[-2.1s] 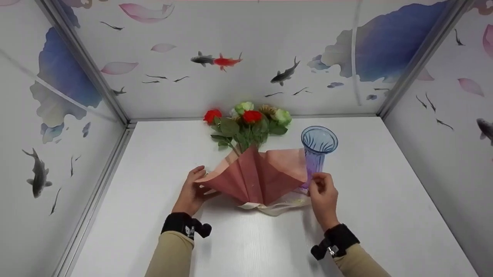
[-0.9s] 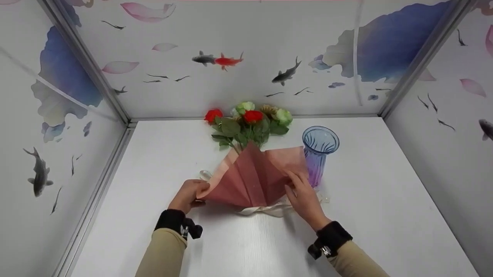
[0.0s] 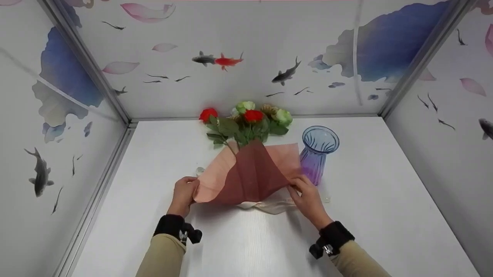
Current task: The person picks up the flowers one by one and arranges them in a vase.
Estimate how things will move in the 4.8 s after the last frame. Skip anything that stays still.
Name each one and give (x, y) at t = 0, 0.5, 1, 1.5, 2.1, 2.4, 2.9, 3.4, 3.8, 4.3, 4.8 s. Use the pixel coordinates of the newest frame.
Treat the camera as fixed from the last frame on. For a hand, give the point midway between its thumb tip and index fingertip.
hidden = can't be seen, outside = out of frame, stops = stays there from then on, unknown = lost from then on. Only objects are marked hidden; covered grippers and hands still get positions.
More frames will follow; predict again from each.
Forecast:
pink wrapping paper: (246, 175) (246, 179) (244, 176) (239, 174) (238, 174) (237, 174) (241, 179) (242, 181) (236, 181) (239, 190) (238, 192)
red rose with leafy stem: (226, 142) (219, 143) (215, 144) (212, 144) stops
left hand: (204, 181) (201, 182) (198, 183) (194, 183) (191, 183) (191, 184) (192, 191) (200, 189) (191, 190) (197, 201) (195, 194)
right hand: (291, 186) (294, 193) (294, 191) (291, 183) (271, 176) (274, 172) (294, 181) (295, 183) (288, 183) (293, 190) (297, 191)

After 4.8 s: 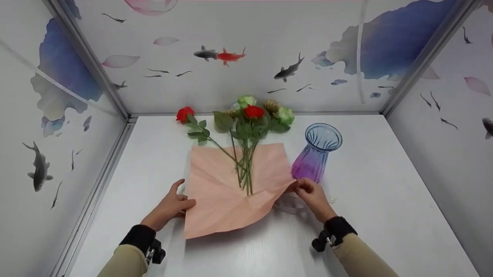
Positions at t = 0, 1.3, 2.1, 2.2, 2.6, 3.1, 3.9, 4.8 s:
left hand: (196, 190) (212, 207) (215, 199) stops
right hand: (298, 189) (296, 194) (292, 197) (291, 197) (291, 197) (292, 203) (295, 207) (337, 158)

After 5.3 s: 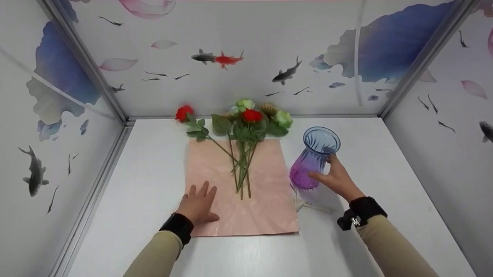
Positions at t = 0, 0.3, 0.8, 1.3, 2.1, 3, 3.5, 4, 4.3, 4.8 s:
pale yellow sunflower: (230, 142) (230, 142) (230, 142) (230, 142) (230, 142) (226, 144) (227, 148) (223, 156) (221, 164) (224, 171)
left hand: (221, 203) (221, 203) (220, 202) (230, 178) (246, 166) (238, 167) (235, 179) (225, 188) (219, 196) (218, 199)

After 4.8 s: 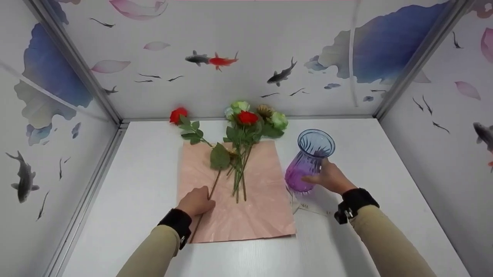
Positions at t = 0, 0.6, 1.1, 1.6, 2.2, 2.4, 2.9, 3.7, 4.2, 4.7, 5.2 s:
pale yellow sunflower: (219, 174) (218, 174) (217, 174) (215, 165) (218, 146) (217, 143) (211, 133) (211, 116) (218, 109) (226, 107) (231, 106)
left hand: (213, 202) (222, 187) (218, 186) (219, 181) (226, 158) (227, 152) (225, 140) (228, 124) (237, 117) (244, 115) (251, 115)

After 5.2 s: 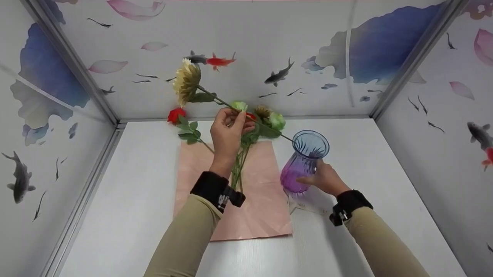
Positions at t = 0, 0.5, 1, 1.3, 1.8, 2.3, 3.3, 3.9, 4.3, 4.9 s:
pale yellow sunflower: (228, 105) (247, 109) (257, 110) (264, 111) (274, 113) (284, 125) (298, 129) stops
left hand: (248, 114) (265, 120) (275, 123) (283, 127) (291, 128) (295, 135) (280, 144) (255, 146) (245, 150) (237, 166)

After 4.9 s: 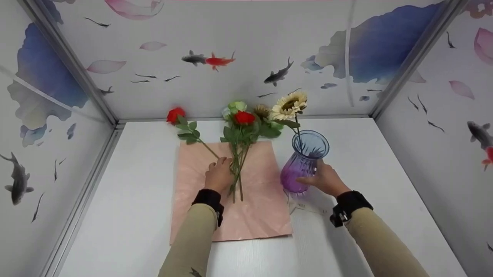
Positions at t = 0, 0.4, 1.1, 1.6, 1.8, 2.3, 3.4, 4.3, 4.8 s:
red rose with leafy stem: (203, 142) (203, 142) (203, 142) (203, 142) (203, 142) (202, 144) (195, 150) (198, 149) (194, 150)
left hand: (237, 166) (242, 177) (237, 174) (239, 174) (237, 176) (234, 175) (211, 178) (210, 184) (206, 188)

